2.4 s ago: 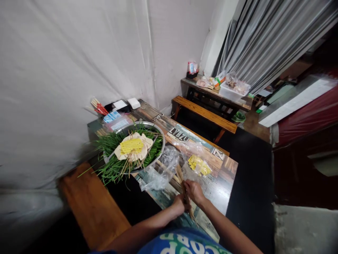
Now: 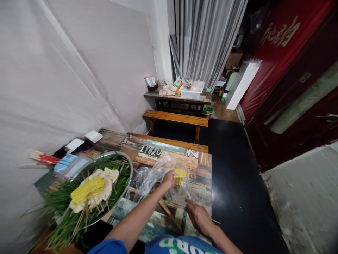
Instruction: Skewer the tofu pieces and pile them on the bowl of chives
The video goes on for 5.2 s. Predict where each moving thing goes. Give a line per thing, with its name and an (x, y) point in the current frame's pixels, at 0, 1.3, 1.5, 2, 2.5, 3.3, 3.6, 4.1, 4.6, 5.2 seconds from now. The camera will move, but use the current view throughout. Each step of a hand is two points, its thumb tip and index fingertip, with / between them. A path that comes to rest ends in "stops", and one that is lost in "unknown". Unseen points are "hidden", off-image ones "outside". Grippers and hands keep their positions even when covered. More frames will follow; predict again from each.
yellow scored tofu piece: (177, 176) (120, 189) (130, 183) (132, 182) (133, 180) (134, 177) (138, 177) (141, 175) (137, 175) (143, 174)
thin bamboo skewer: (201, 213) (152, 227) (154, 224) (156, 225) (160, 218) (160, 214) (162, 216) (163, 211) (163, 212) (164, 207)
left hand: (178, 178)/(178, 176) (100, 181)/(127, 168) (115, 178)/(137, 169) (114, 175)/(139, 167) (119, 173)/(138, 166) (129, 177)/(139, 163) (133, 178)/(142, 163) (141, 184)/(141, 159) (136, 182)/(131, 153) (142, 182)/(136, 155)
right hand: (188, 209)/(184, 213) (163, 241)/(149, 231) (164, 240)/(152, 229) (167, 243)/(155, 229) (171, 237)/(160, 221) (172, 235)/(160, 219) (174, 236)/(162, 220) (174, 232)/(163, 216) (173, 236)/(164, 217) (173, 227)/(164, 212)

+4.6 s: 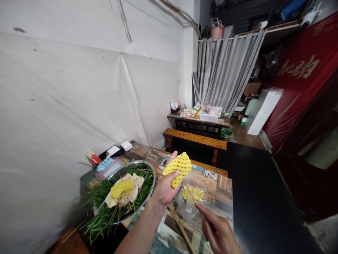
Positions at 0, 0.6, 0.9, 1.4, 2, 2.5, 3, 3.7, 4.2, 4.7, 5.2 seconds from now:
yellow scored tofu piece: (178, 168) (182, 168) (176, 166) (178, 169) (178, 169) (181, 170) (181, 171) (181, 172) (183, 174) (180, 179) (180, 182)
left hand: (180, 171)/(175, 153) (183, 172)/(177, 155) (177, 168)/(169, 153) (176, 168)/(176, 157) (180, 178)/(177, 155) (183, 180)/(179, 156) (181, 173)/(178, 157) (179, 173)/(174, 158) (183, 177)/(177, 160) (176, 176)/(175, 164) (175, 178)/(172, 165)
right hand: (204, 220)/(195, 206) (202, 217)/(194, 205) (203, 219)/(195, 204) (203, 220)/(195, 207) (203, 223)/(194, 208) (204, 222)/(194, 207) (201, 222)/(194, 204) (202, 222)/(194, 206) (201, 221)/(194, 205) (197, 223)/(190, 205) (203, 226)/(195, 202)

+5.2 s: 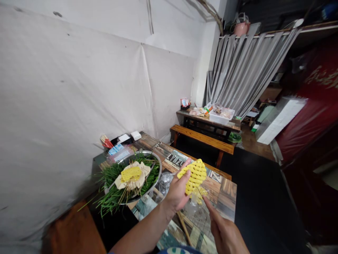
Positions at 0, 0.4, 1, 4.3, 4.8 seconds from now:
yellow scored tofu piece: (193, 176) (192, 175) (192, 173) (129, 177) (131, 177)
thin bamboo skewer: (203, 197) (201, 196) (200, 194) (125, 192) (126, 194)
left hand: (190, 171)/(186, 158) (188, 169)/(185, 159) (189, 171)/(185, 158) (124, 190)/(124, 194) (122, 194)/(123, 197)
right hand: (212, 221)/(205, 197) (210, 219)/(203, 197) (206, 214)/(201, 195) unknown

